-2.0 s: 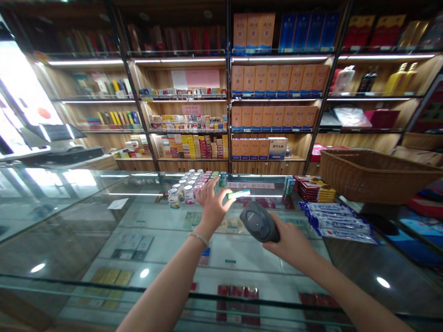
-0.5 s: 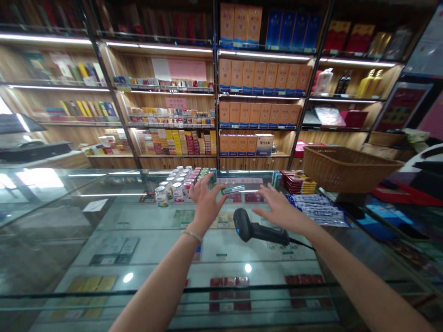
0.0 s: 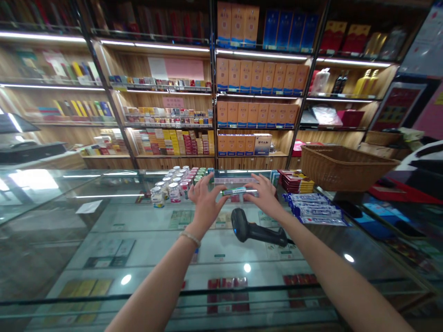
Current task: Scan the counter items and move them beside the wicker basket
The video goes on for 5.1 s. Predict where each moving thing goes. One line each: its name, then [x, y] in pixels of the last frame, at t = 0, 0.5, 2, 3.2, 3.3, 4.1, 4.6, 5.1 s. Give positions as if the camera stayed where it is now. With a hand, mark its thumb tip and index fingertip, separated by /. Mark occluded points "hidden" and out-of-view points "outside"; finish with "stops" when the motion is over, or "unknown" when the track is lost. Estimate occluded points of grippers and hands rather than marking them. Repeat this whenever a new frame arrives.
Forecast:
teal mint tin: [234, 192] [237, 192] [265, 182] [278, 181] stops
left hand: [226, 196]/[225, 191] [231, 198]/[230, 194] [260, 180]/[260, 179] [275, 179]/[274, 178] [276, 179]/[274, 177] [274, 180]/[276, 174] [273, 179]/[275, 173] [274, 183]/[272, 163]
right hand: [245, 196]/[244, 190] [246, 192]/[245, 187] [269, 178]/[268, 176] [280, 178]/[280, 176] [280, 178]/[280, 176] [283, 177]/[280, 175] [283, 178]/[280, 174] [280, 179]/[280, 164]

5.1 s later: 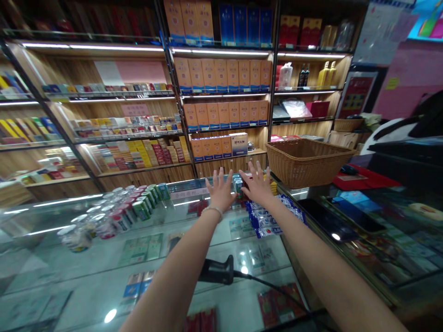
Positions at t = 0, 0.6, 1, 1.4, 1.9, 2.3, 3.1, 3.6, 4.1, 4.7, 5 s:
teal mint tin: [163, 192] [163, 192] [163, 192] [163, 192] [163, 192] [163, 192] [163, 192] [163, 192] [162, 199] [157, 201] [157, 217]
left hand: [236, 194]/[232, 172] [226, 186]/[220, 165] [193, 190]/[188, 168] [159, 204]/[159, 190] [138, 227]/[138, 216] [134, 228]/[136, 217] [139, 227]/[136, 210] [139, 228]/[133, 210] [139, 228]/[132, 210] [139, 228]/[133, 212] [142, 228]/[137, 214]
right hand: [242, 188]/[240, 171] [233, 187]/[232, 170] [212, 188]/[210, 170] [194, 201]/[194, 186] [193, 220]/[192, 209] [193, 224]/[192, 212] [168, 204]/[168, 195] [164, 199]/[163, 188] [163, 196]/[164, 191] [158, 207]/[160, 205] [157, 213]/[159, 210]

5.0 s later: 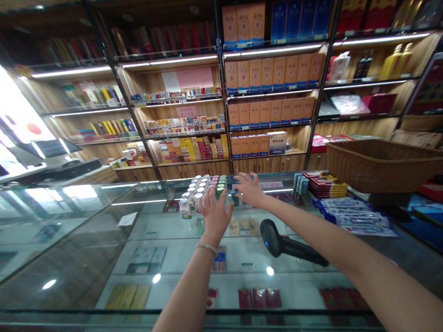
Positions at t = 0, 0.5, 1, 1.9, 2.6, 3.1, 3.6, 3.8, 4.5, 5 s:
black handheld barcode scanner: [287, 245] [287, 245] [287, 245] [287, 245] [282, 237] [295, 227] [295, 227] [294, 229] [289, 233] [283, 244]
teal mint tin: [235, 196] [245, 197] [258, 202] stops
left hand: [230, 203]/[225, 191] [246, 205]/[241, 198] [252, 208]/[250, 203] stops
right hand: [236, 193]/[235, 191] [248, 190]/[248, 188] [270, 200]/[268, 195] [275, 239]/[279, 207] [285, 246]/[281, 232] [300, 243]/[292, 227] [298, 242]/[291, 225] [298, 244]/[291, 227] [293, 246]/[291, 235] [286, 252]/[281, 236]

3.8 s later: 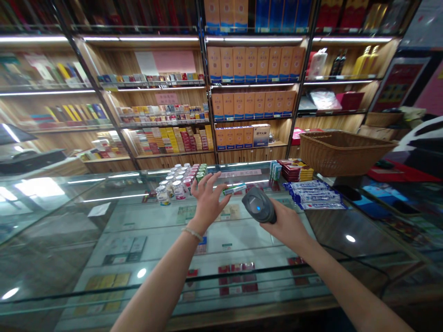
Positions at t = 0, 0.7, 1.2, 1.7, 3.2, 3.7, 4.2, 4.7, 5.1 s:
black handheld barcode scanner: [262, 207] [257, 212] [253, 222] [253, 224] [259, 228] stops
teal mint tin: [235, 188] [235, 188] [234, 188] [234, 188] [233, 189] [230, 186] [243, 181] [269, 176] [284, 164]
left hand: [228, 193]/[227, 189] [228, 194]/[226, 189] [228, 194]/[227, 189] [228, 193]/[227, 189] [227, 193]/[226, 188] [228, 193]/[226, 188] [236, 185]/[233, 176] [260, 175]/[260, 173] [277, 169]/[274, 169]
right hand: [264, 220]/[260, 207] [260, 223]/[260, 214] [256, 229]/[252, 216] [260, 235]/[253, 222] [243, 189]/[241, 184] [235, 186]/[233, 181] [243, 178]/[243, 175] [266, 173]/[266, 171] [281, 168]/[280, 166]

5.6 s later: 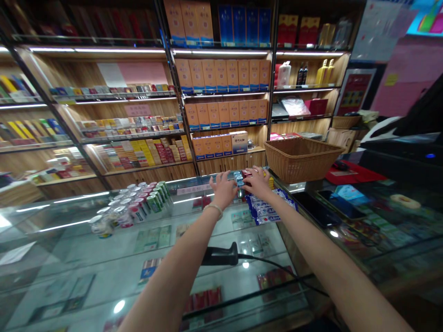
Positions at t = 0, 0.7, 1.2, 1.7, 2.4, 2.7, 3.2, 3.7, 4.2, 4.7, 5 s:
left hand: [237, 188]/[237, 188] [237, 189]/[236, 184] [237, 187]/[237, 182] [238, 188]/[237, 179] [195, 202]/[194, 185] [168, 213]/[167, 197] [152, 222]/[151, 209] [150, 225]/[148, 211] stops
right hand: [242, 186]/[243, 184] [246, 186]/[243, 180] [247, 186]/[243, 181] [247, 187]/[245, 180] [227, 196]/[225, 181] [217, 203]/[216, 188] [199, 209]/[199, 195] [169, 214]/[169, 202] [162, 213]/[159, 200] [159, 210]/[157, 203] [156, 208]/[160, 205]

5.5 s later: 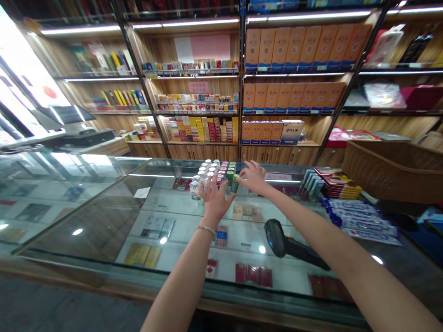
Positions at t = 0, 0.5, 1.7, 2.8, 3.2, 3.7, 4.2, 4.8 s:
black handheld barcode scanner: [291, 246] [291, 246] [291, 246] [291, 246] [285, 231] [289, 201] [275, 221] [279, 214]
green mint tin: [235, 184] [245, 190] [268, 197] [261, 196] [258, 194] [251, 190] stops
left hand: [233, 193]/[227, 183] [243, 197]/[238, 192] [261, 206]/[258, 195] [252, 201]/[250, 196] [249, 200]/[248, 195] [242, 195]/[241, 191] stops
right hand: [237, 179]/[240, 178] [250, 184]/[253, 184] [278, 200]/[278, 194] [283, 253]/[281, 225] [291, 242]/[284, 228] [289, 216]/[283, 201] [282, 239]/[277, 222] [283, 224]/[279, 212]

